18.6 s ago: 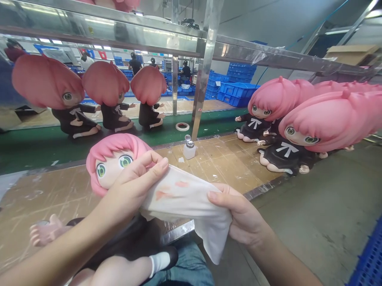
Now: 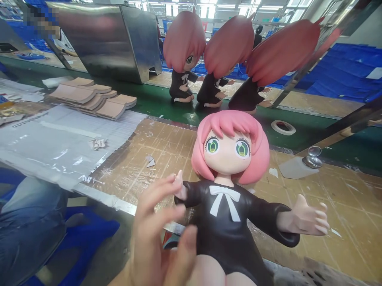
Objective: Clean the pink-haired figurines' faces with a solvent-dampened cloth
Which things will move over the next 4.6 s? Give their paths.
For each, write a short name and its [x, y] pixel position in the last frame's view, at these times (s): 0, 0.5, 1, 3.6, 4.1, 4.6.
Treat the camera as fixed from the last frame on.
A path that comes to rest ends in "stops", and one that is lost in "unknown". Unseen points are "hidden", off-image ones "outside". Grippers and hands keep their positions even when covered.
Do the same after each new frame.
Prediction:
pink-haired figurine in black dress: [225, 197] [225, 197] [225, 197] [225, 197] [238, 199] [254, 203]
stained white cloth: hidden hidden hidden [321, 165] [337, 163] [288, 233]

